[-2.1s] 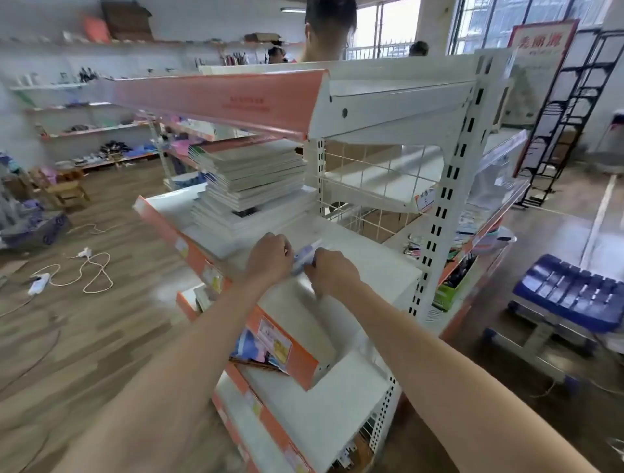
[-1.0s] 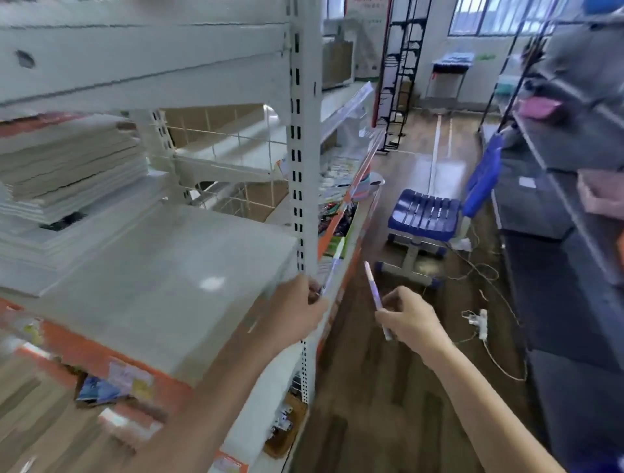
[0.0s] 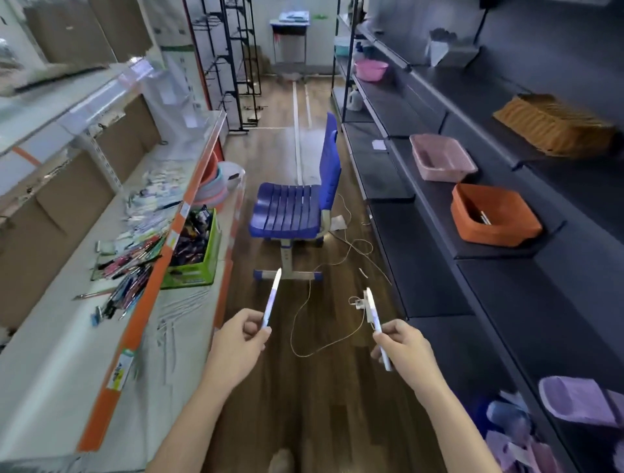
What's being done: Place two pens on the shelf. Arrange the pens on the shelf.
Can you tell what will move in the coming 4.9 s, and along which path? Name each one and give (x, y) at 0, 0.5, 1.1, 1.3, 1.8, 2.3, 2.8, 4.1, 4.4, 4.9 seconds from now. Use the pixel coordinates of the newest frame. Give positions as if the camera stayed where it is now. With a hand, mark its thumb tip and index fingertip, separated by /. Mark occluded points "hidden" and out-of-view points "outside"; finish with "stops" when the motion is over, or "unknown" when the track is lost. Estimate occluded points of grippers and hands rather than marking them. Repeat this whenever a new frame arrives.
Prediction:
white and blue-purple pen: (271, 300) (268, 211) (246, 166) (238, 158) (228, 129) (209, 112) (206, 103) (169, 153) (161, 168) hidden
white and blue-purple pen: (377, 327) (339, 221) (297, 167) (291, 157) (279, 129) (248, 110) (234, 100) (182, 144) (171, 164) hidden
left hand: (268, 327)/(268, 320) (263, 232)/(262, 225) (241, 169)/(241, 175) (234, 162)/(232, 169) (225, 130)/(227, 137) (210, 111)/(210, 118) (206, 105)/(206, 108) (172, 152)/(173, 157) (165, 169)/(160, 170) (169, 169)/(163, 174)
right hand: (372, 331)/(374, 331) (336, 224)/(337, 224) (300, 173)/(298, 174) (293, 159)/(294, 164) (280, 130)/(276, 138) (245, 110)/(247, 114) (230, 100)/(232, 105) (186, 146)/(187, 146) (174, 163)/(168, 165) (177, 164)/(171, 167)

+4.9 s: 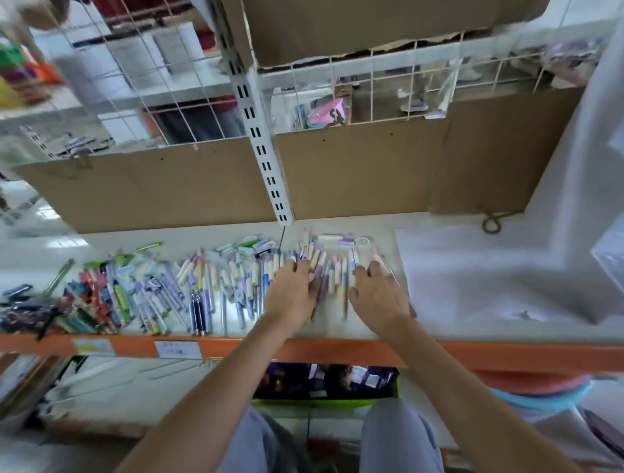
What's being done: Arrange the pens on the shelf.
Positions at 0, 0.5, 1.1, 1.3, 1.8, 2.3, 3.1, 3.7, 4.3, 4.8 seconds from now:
pile of assorted pens: (195, 291) (191, 288) (202, 287) (197, 288) (192, 279) (167, 292) (169, 299) (175, 296) (190, 291) (196, 291)
left hand: (316, 271)/(308, 265) (216, 298)/(198, 280) (122, 296)/(109, 286) (104, 293)/(78, 291) (65, 299)/(58, 298) (39, 291)/(25, 288) (50, 289)/(49, 274) (67, 289)/(63, 272) (93, 274)/(94, 259) (96, 268)/(94, 257)
right hand: (357, 281)/(357, 272) (273, 296)/(273, 278) (191, 303)/(192, 287) (176, 296)/(189, 284) (125, 298)/(135, 283) (61, 282)/(71, 275) (58, 276)/(61, 271) (84, 270)/(83, 265) (117, 237)/(120, 239) (142, 255)/(145, 255)

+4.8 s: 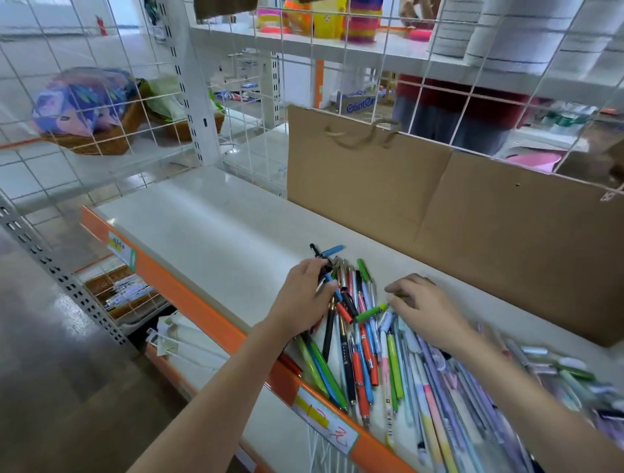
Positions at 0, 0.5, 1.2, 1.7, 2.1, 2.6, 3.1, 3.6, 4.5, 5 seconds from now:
pile of assorted pens: (414, 366) (398, 361) (416, 366) (421, 375) (447, 391) (488, 409) (503, 416) (506, 417) (536, 442) (520, 433)
left hand: (332, 278)/(326, 257) (352, 319)/(307, 285) (278, 274)/(270, 252) (324, 291)/(320, 275) (378, 329)/(353, 320) (401, 318)/(378, 305) (429, 320)/(409, 298) (543, 436)/(517, 361) outside/(590, 450) outside
right hand: (390, 290)/(381, 286) (305, 259)/(303, 247) (367, 277)/(353, 271) (344, 276)/(335, 279) (373, 292)/(361, 289) (419, 295)/(407, 290) (501, 307)/(487, 301) (592, 379)/(588, 367) outside outside

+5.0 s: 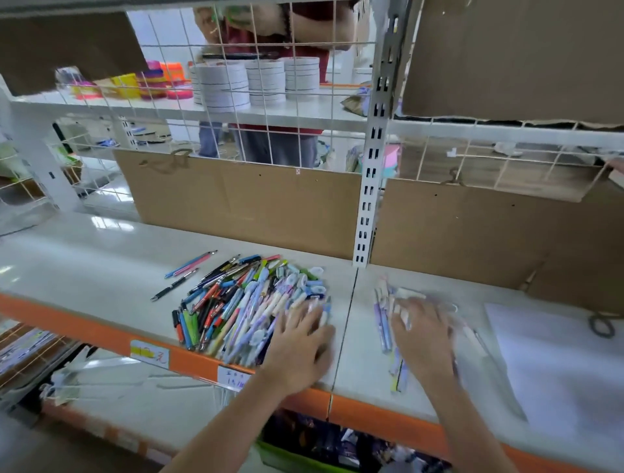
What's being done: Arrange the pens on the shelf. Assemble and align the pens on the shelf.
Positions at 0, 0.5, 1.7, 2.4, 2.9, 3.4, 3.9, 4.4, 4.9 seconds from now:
pile of assorted pens: (263, 312) (278, 315) (272, 314) (276, 320) (276, 319) (273, 313) (265, 312) (267, 310) (269, 308)
left hand: (332, 344)/(332, 326) (390, 326)/(377, 304) (323, 322)/(321, 307) (199, 273)/(201, 269) (190, 289)/(195, 281) (216, 303)/(200, 294) (279, 322)/(264, 293) (329, 364)/(314, 329) (337, 339)/(329, 334)
right hand: (397, 307)/(399, 299) (390, 324)/(379, 306) (367, 289)/(366, 282) (316, 288)/(318, 278) (343, 286)/(340, 278) (343, 309)/(338, 293) (343, 339)/(341, 318) (377, 349)/(367, 336) (395, 371)/(387, 380)

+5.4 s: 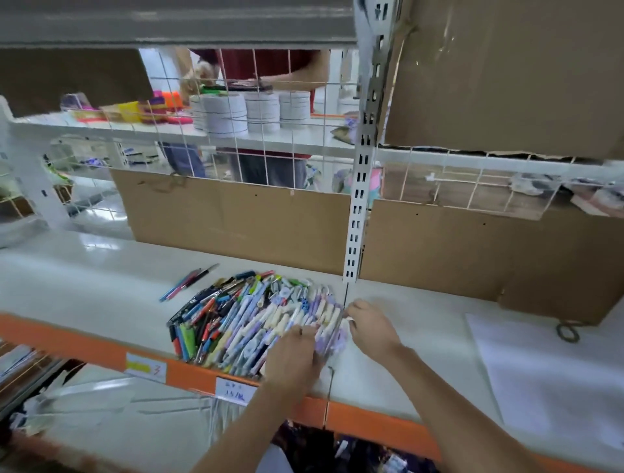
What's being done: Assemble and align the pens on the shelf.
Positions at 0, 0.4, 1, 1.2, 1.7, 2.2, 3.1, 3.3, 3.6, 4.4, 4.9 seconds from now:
lavender gel pen: (322, 343) (317, 336) (396, 358) (396, 352) (416, 345) (432, 345) (509, 362) stops
cream and purple pen cap: (347, 318) (390, 325) (487, 339) (492, 321) (451, 322) (453, 328) (492, 335) stops
left hand: (314, 336)/(310, 328) (312, 332)/(310, 330) (407, 358)/(410, 360) (408, 349)/(410, 351) (410, 340)/(420, 364) (426, 346)/(438, 371) (392, 359)/(392, 348) (348, 350)/(346, 339) (322, 350)/(314, 341) (294, 334)/(288, 338) (308, 355)/(306, 357)
right hand: (355, 318)/(342, 310) (360, 321)/(351, 314) (474, 342)/(466, 344) (473, 323)/(463, 325) (437, 325)/(427, 338) (435, 340)/(439, 360) (457, 350)/(450, 338) (407, 361)/(396, 353) (364, 350)/(356, 344) (347, 340)/(342, 338) (342, 305)/(337, 304)

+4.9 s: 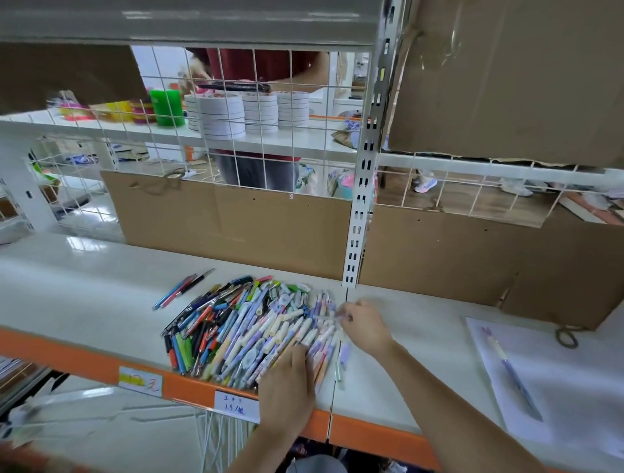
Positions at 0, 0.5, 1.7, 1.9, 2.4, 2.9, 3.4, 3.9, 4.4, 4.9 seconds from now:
lavender gel pen: hidden hidden (390, 383) (388, 383) (394, 384) (412, 363) (496, 375) stops
cream and purple pen cap: (342, 315) (346, 325) (453, 366) (461, 366) (432, 367) (434, 335) (476, 340) stops
left hand: (310, 366)/(308, 369) (305, 344)/(304, 349) (388, 384)/(380, 381) (388, 384)/(382, 381) (388, 381)/(386, 392) (410, 366)/(397, 374) (388, 379)/(387, 373) (349, 377)/(346, 373) (336, 354)/(328, 350) (333, 355)/(329, 358)
right hand: (344, 313)/(337, 311) (354, 328)/(346, 338) (438, 363)/(431, 367) (446, 361)/(440, 364) (419, 369)/(411, 374) (414, 340)/(416, 356) (480, 352)/(486, 344) (443, 354)/(441, 343) (363, 358)/(357, 355) (346, 314)/(341, 317)

